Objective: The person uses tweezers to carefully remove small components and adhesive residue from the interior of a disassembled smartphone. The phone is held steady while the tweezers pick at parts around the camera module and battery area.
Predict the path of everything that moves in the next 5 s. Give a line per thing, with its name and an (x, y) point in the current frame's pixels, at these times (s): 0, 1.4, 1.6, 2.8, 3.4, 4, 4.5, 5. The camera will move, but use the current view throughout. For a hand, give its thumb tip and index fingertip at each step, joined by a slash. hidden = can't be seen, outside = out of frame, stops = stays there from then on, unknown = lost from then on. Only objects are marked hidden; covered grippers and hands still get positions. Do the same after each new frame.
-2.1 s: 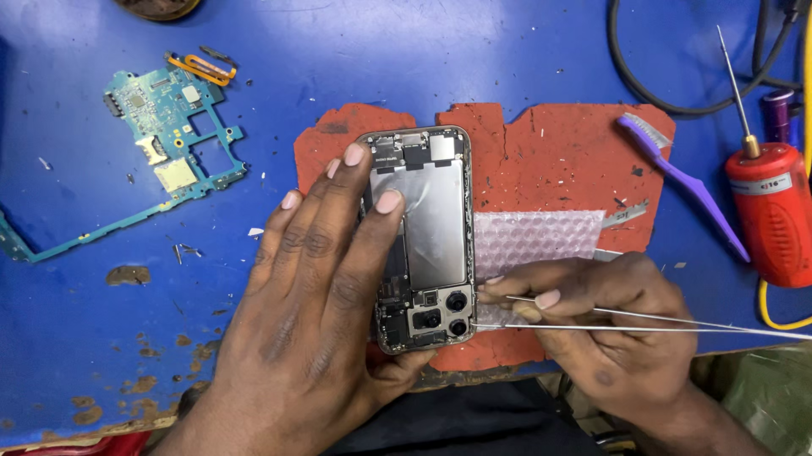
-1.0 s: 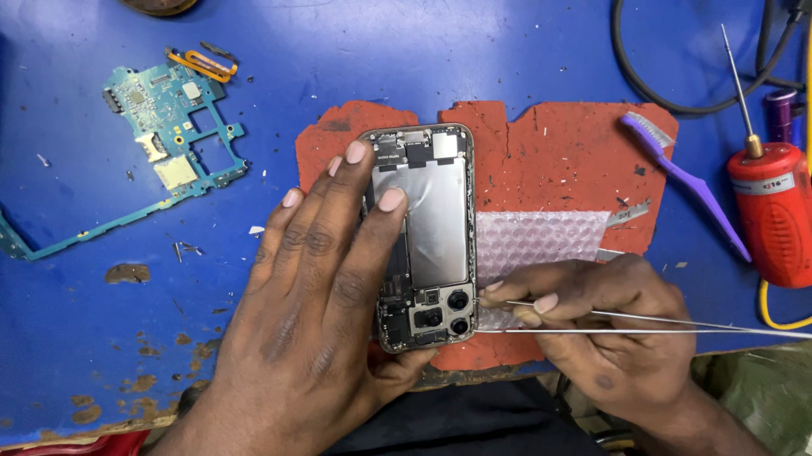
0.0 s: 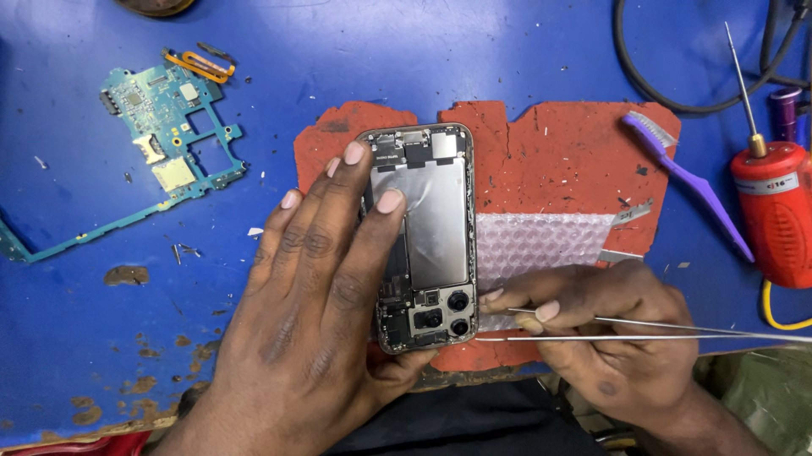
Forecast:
opened smartphone: (421, 238) (423, 236) (422, 236) (423, 231) (424, 239) (426, 236) (427, 235) (442, 243)
long metal tweezers: (653, 332) (655, 334) (654, 333) (704, 332) (571, 419) (615, 434) (583, 401) (749, 360)
left hand: (436, 362)/(385, 201) (439, 354)/(389, 195) (441, 356)/(387, 197) (439, 357)/(392, 195) (446, 354)/(388, 201) (442, 355)/(391, 199) (444, 355)/(394, 201) (418, 371)/(434, 222)
right hand: (538, 324)/(559, 300) (538, 322)/(556, 298) (538, 319)/(559, 299) (609, 331)/(617, 312) (540, 363)/(564, 366) (551, 383)/(565, 378) (540, 360)/(550, 366) (678, 339)/(695, 320)

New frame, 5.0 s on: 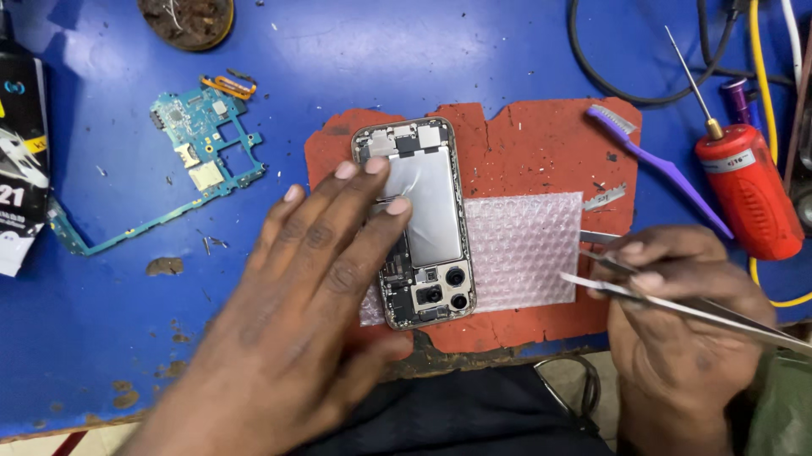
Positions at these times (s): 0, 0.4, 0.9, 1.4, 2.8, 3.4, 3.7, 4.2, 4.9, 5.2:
opened smartphone: (415, 223) (431, 214) (426, 235) (422, 238) (422, 246) stops
long metal tweezers: (698, 308) (679, 290) (657, 285) (652, 293) (603, 321) (610, 321) stops
left hand: (406, 344)/(401, 199) (347, 257)/(483, 157) (360, 253)/(461, 155) (346, 248)/(451, 156) (355, 245)/(450, 165) (353, 248)/(450, 163) (351, 255)/(452, 166) (355, 251)/(452, 166) stops
right hand: (637, 298)/(649, 278) (608, 282)/(623, 272) (570, 264)/(594, 254) (559, 261)/(584, 254) (510, 280)/(531, 282) (519, 281)/(541, 279) stops

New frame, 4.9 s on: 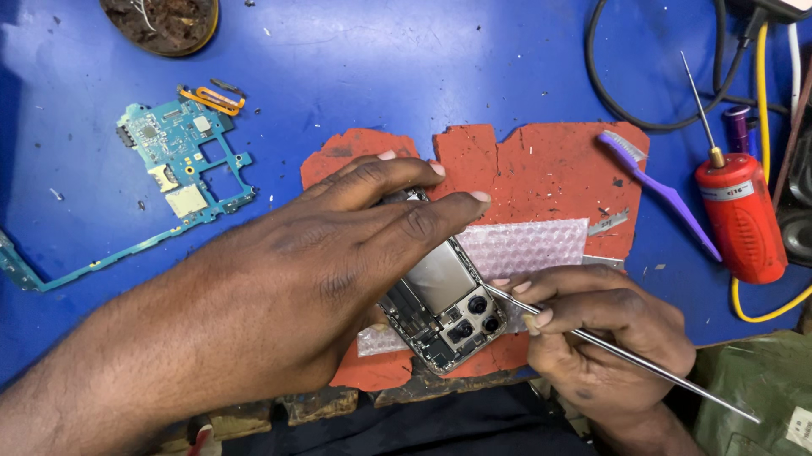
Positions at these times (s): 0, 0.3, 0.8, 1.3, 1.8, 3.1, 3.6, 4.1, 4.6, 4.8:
opened smartphone: (428, 280) (429, 280) (428, 280) (428, 281) (436, 284) (434, 303) (434, 303) (434, 303) (456, 284) (456, 283)
long metal tweezers: (622, 353) (623, 355) (623, 348) (627, 339) (732, 332) hidden outside (679, 340) (634, 354) (632, 355)
left hand: (353, 275)/(468, 196) (353, 280)/(464, 196) (358, 280)/(467, 196) (357, 279)/(468, 196) (347, 292)/(476, 200) outside outside (409, 369)/(506, 237) (414, 339)/(505, 219) (416, 335)/(503, 216)
right hand: (529, 310)/(544, 313) (526, 316)/(546, 316) (526, 308)/(546, 309) (533, 316)/(549, 310) (646, 315)/(672, 316) outside outside (582, 314)/(617, 312) (545, 304)/(570, 308) (540, 306)/(568, 305)

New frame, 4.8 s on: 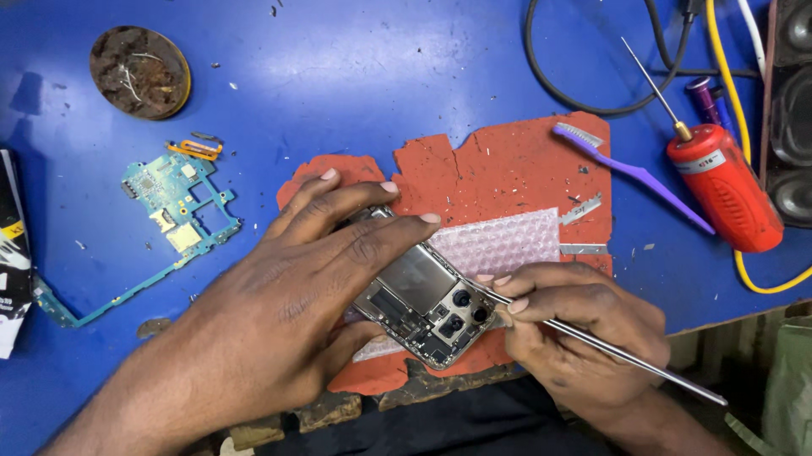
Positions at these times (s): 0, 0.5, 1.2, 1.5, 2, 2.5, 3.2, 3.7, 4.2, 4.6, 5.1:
opened smartphone: (414, 286) (417, 284) (415, 287) (413, 288) (414, 289) (413, 290) (411, 289) (410, 289) (414, 292) (399, 316) (399, 316)
long metal tweezers: (594, 341) (590, 356) (600, 333) (614, 319) (599, 331) (596, 334) (605, 311) (604, 296) (681, 287) (726, 346) (800, 299)
left hand: (380, 337)/(428, 219) (383, 337)/(430, 216) (382, 338)/(432, 216) (381, 341)/(432, 219) (384, 342)/(432, 221) (377, 340)/(431, 218) (387, 347)/(431, 218) (379, 343)/(429, 218) (378, 343)/(428, 223) (523, 332)/(541, 270) (459, 182)/(455, 109)
right hand: (506, 301)/(526, 297) (496, 311)/(517, 306) (510, 312)/(526, 307) (526, 304)/(546, 298) (506, 300)/(528, 302) (504, 300)/(523, 303) (517, 302)/(537, 295) (520, 303)/(541, 289) (596, 287)/(630, 288) (608, 316)/(657, 307) (761, 308)/(801, 304)

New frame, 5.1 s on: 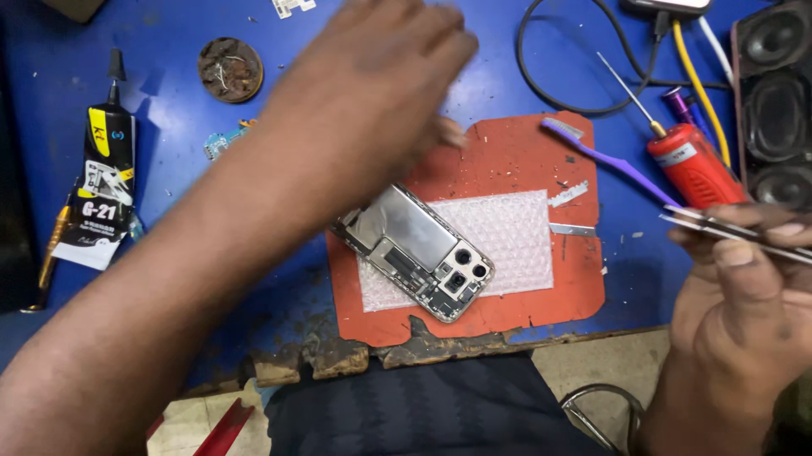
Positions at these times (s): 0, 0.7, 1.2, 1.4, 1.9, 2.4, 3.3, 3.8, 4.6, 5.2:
opened smartphone: (411, 248) (413, 247) (418, 249) (412, 253) (413, 244) (429, 250) (430, 247) (428, 244) (418, 246) (411, 247)
long metal tweezers: (761, 242) (679, 266) (569, 323) (544, 330) (575, 336) (656, 273) (667, 271) (654, 270) (627, 269) (527, 355)
left hand: (459, 116)/(454, 60) (368, 289)/(365, 162) (365, 312)/(304, 199) (369, 310)/(314, 209) (376, 312)/(320, 213) (384, 315)/(344, 220) (385, 307)/(343, 212) (385, 306)/(346, 230) (374, 313)/(337, 219) (365, 309)/(325, 234)
right hand: (730, 253)/(764, 248) (641, 270)/(664, 276) (508, 302)/(534, 296) (480, 303)/(499, 297) (518, 301)/(545, 298) (620, 259)/(646, 266) (634, 256)/(662, 258) (612, 261)/(641, 257) (583, 294)/(602, 274) (478, 354)/(484, 327)

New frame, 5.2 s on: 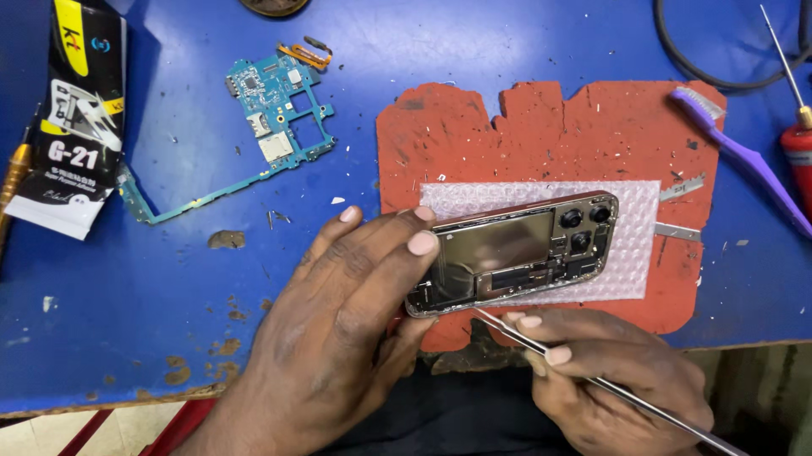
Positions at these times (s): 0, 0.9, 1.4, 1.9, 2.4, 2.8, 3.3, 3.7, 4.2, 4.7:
opened smartphone: (510, 255) (512, 249) (513, 248) (513, 247) (511, 248) (509, 249) (507, 249) (491, 256) (484, 261) (483, 263)
long metal tweezers: (612, 389) (614, 369) (615, 370) (620, 357) (620, 365) (610, 371) (603, 372) (611, 373) (566, 379) (552, 386)
right hand: (541, 369)/(561, 346) (536, 333)/(559, 325) (533, 337)/(556, 327) (537, 330)/(558, 316) (530, 337)/(554, 326) (527, 348)/(551, 334) (524, 346)/(542, 331) (529, 344)/(545, 337) (484, 340)/(499, 338) (472, 351)/(481, 350)

